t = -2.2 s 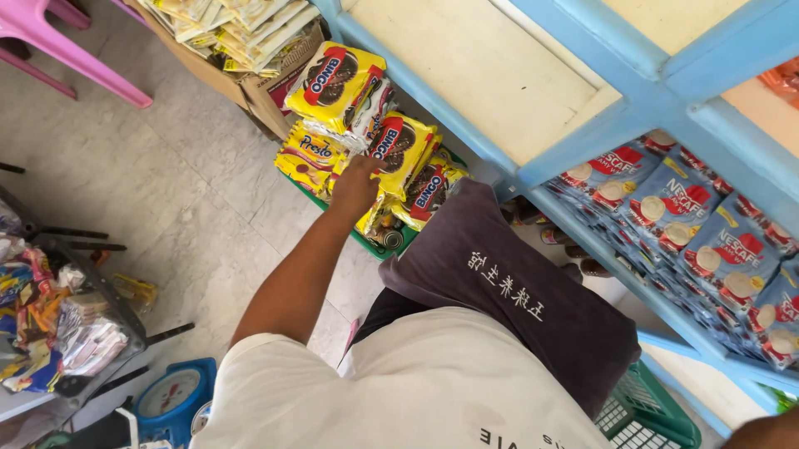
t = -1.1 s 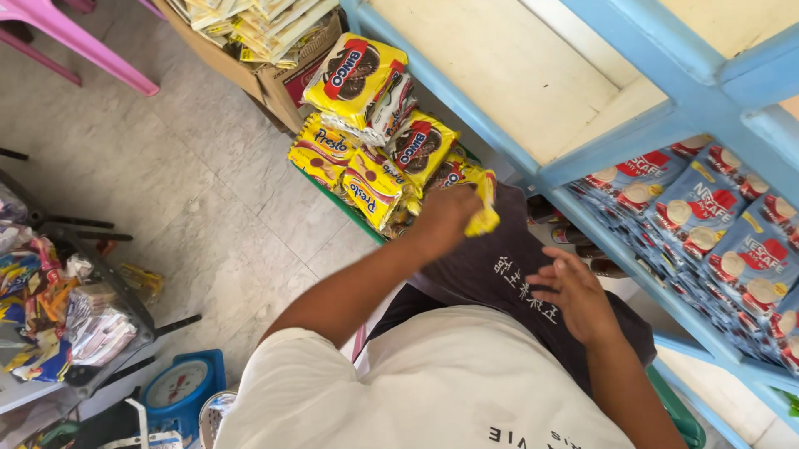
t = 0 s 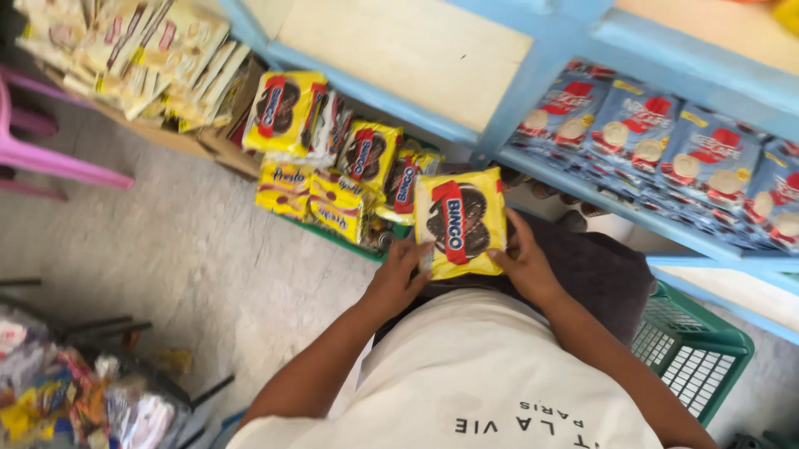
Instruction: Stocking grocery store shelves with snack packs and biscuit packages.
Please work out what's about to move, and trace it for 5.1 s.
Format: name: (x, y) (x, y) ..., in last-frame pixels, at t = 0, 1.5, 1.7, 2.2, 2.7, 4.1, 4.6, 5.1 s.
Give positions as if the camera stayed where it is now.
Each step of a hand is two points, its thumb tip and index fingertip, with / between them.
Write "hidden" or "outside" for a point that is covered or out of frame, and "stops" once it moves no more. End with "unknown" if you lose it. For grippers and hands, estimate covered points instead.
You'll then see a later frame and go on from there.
yellow Bingo cookie pack: (459, 222) outside outside outside outside hidden hidden hidden
yellow Presto biscuit pack: (337, 207) hidden hidden hidden hidden (304, 205) (310, 207) (334, 227)
left hand: (427, 280)/(429, 248) outside outside outside outside (347, 207)/(348, 187) (344, 211)/(348, 201) (333, 225)/(335, 219)
right hand: (488, 256)/(504, 216) outside outside outside outside unknown

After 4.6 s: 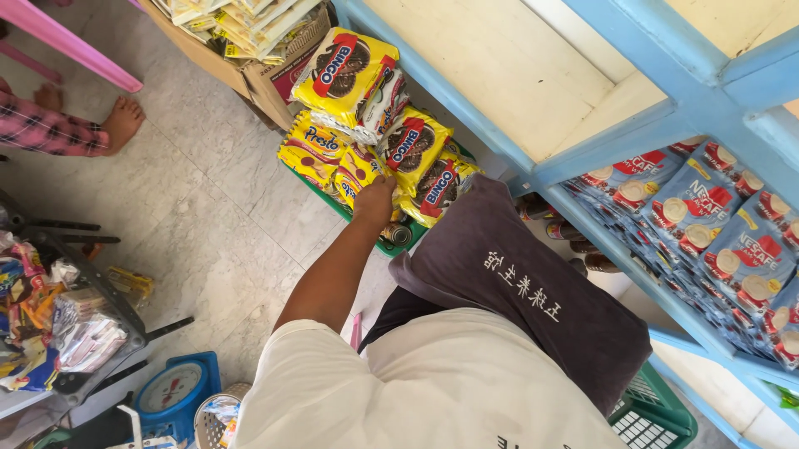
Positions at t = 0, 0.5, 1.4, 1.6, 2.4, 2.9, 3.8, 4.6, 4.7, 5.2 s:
yellow Presto biscuit pack: (358, 177) (395, 206) (556, 304) (558, 309) (561, 297) (552, 271) (577, 257) (585, 283) (572, 287) (624, 315)
left hand: (385, 193)/(391, 184) (385, 203)/(391, 199) (484, 296)/(506, 303) (484, 294)/(503, 301) (495, 281)/(512, 272) (495, 240)/(513, 238) (521, 256)/(544, 225) (529, 292)/(562, 246) (530, 290)/(561, 247) (562, 293)/(590, 272)

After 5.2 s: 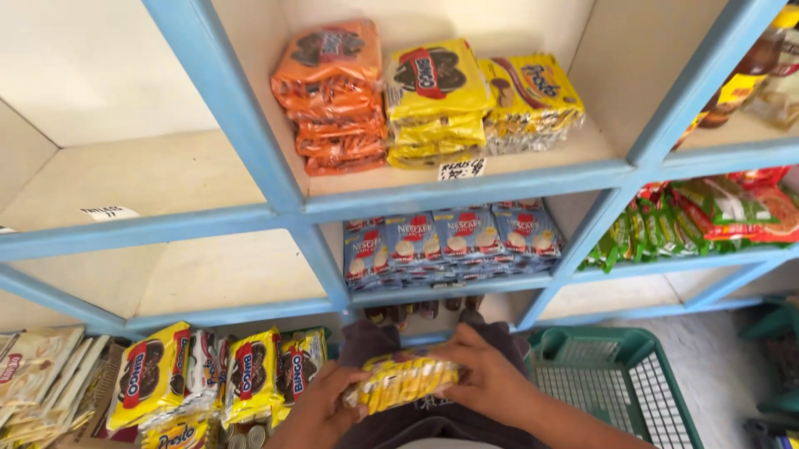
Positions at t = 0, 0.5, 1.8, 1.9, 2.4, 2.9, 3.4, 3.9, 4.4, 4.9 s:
yellow Presto biscuit pack: (403, 380) (528, 214) (534, 61) (534, 58) (528, 71) hidden hidden hidden hidden hidden
yellow Bingo cookie pack: (253, 372) (253, 372) (253, 372) (253, 372) (253, 372) (253, 372) (253, 372) (241, 363) stops
left hand: (362, 407)/(367, 373) (450, 287)/(474, 258) (493, 104)/(511, 88) (490, 106)/(510, 88) (479, 153)/(497, 116) (254, 332)/(255, 319) (211, 428)/(208, 420) (273, 403)/(271, 379) (272, 396)/(272, 379) (271, 390)/(272, 379)
right hand: (443, 397)/(428, 359) (564, 267)/(570, 241) (572, 113)/(568, 77) (572, 109)/(570, 77) (578, 112)/(584, 87) (499, 335)/(503, 322) (492, 350)/(495, 336) (494, 344)/(497, 332) (490, 344)/(495, 331) (485, 342)/(489, 330)

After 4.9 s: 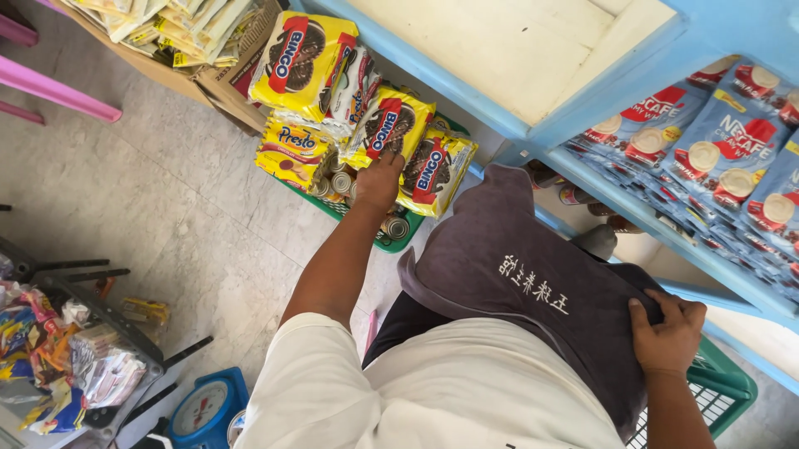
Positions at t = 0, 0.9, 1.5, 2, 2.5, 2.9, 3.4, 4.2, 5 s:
yellow Bingo cookie pack: (388, 128) (477, 230) (510, 250) (508, 251) (501, 246) (578, 236) outside hidden outside
left hand: (392, 175)/(398, 165) (486, 262)/(493, 249) (456, 288)/(466, 271) (447, 290)/(462, 267) (442, 271)/(454, 238) (490, 230)/(514, 210) outside unknown
right hand: (633, 305)/(649, 298) (526, 238)/(518, 219) (531, 276)/(538, 247) (514, 299)/(542, 242) (517, 292)/(513, 251) (581, 289)/(586, 253) outside unknown

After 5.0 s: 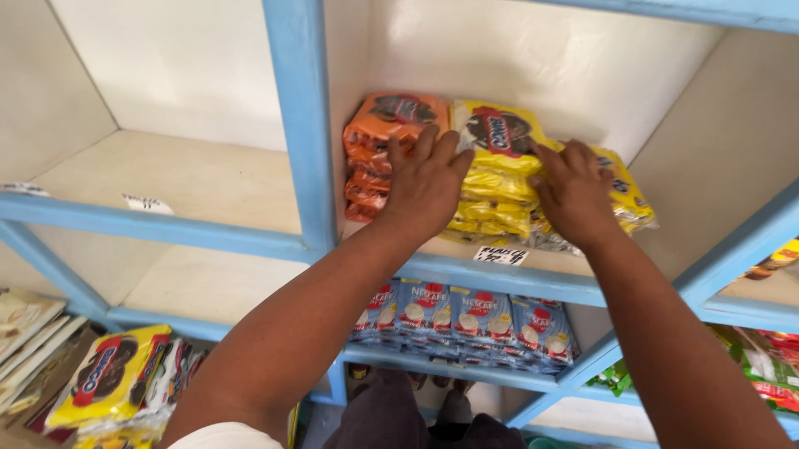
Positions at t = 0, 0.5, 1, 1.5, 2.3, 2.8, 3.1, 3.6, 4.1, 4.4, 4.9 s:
yellow Bingo cookie pack: (264, 403) (264, 403) (264, 403) (261, 395) (248, 396) (223, 418) (248, 414) (345, 383) (347, 413) (352, 425) (358, 401)
left hand: (447, 178)/(464, 154) (283, 351)/(296, 334) (226, 416)/(229, 407) (244, 438)/(234, 426) (231, 428)/(229, 424) (217, 422)/(225, 413) (237, 429)/(251, 417) (284, 445)/(291, 410) outside/(320, 445) outside outside/(333, 427)
right hand: (537, 181)/(536, 145) (432, 363)/(423, 358) outside outside/(302, 440) outside/(304, 444) (294, 448)/(291, 416) outside/(272, 389) (370, 396)/(366, 373) (384, 422)/(380, 408) outside/(381, 432) (396, 439)/(389, 397)

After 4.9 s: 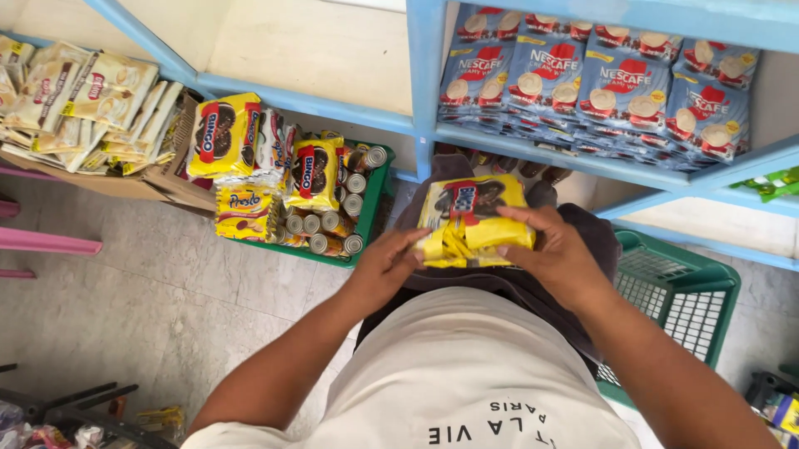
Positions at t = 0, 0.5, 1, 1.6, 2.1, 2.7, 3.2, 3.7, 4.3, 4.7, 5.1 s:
yellow Bingo cookie pack: (472, 220) (571, 154) outside outside outside outside hidden hidden hidden hidden hidden
yellow Bingo cookie pack: (313, 172) (313, 172) (313, 172) (313, 172) (313, 172) (313, 172) (313, 172) (313, 172) (300, 158) stops
left hand: (420, 263)/(428, 234) (473, 214)/(493, 174) outside outside outside outside (363, 117)/(376, 92) (310, 224)/(311, 213) (315, 200)/(313, 183) stops
right hand: (500, 255)/(496, 214) (593, 244)/(608, 179) outside outside outside outside (548, 135)/(549, 118) (405, 213)/(403, 206) (395, 193)/(391, 184) stops

